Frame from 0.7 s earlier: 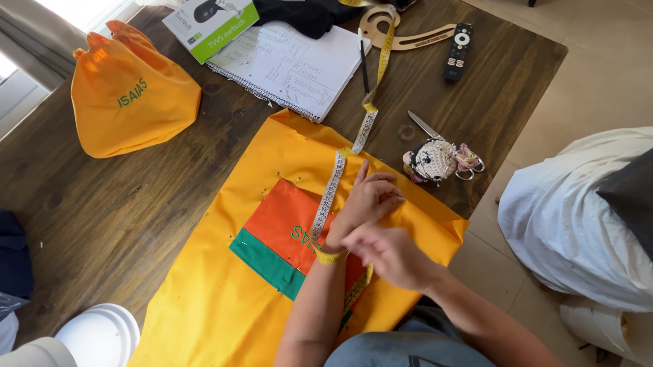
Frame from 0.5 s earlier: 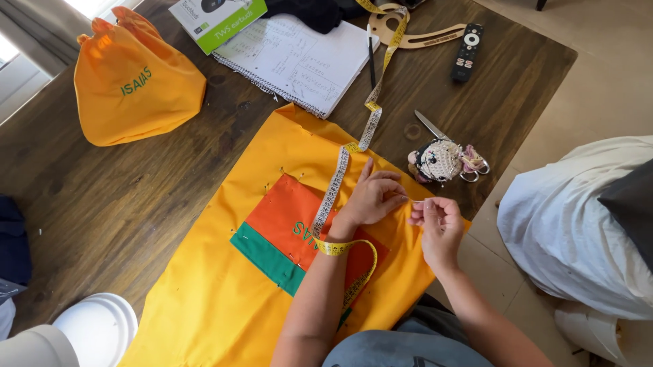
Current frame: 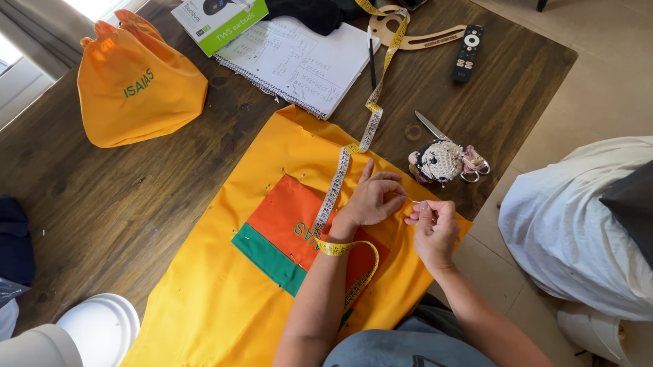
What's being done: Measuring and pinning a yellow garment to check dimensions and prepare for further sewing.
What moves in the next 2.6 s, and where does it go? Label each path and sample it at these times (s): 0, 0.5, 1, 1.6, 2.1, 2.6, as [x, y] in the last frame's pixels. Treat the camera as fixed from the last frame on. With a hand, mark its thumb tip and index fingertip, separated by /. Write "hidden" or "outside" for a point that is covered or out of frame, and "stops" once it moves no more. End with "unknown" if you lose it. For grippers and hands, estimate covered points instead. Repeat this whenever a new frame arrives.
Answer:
right hand: [427, 204]/[424, 205] [414, 208]/[414, 210] [413, 208]/[413, 206] [411, 212]/[412, 210] [415, 209]/[413, 207] [416, 210]/[413, 208]

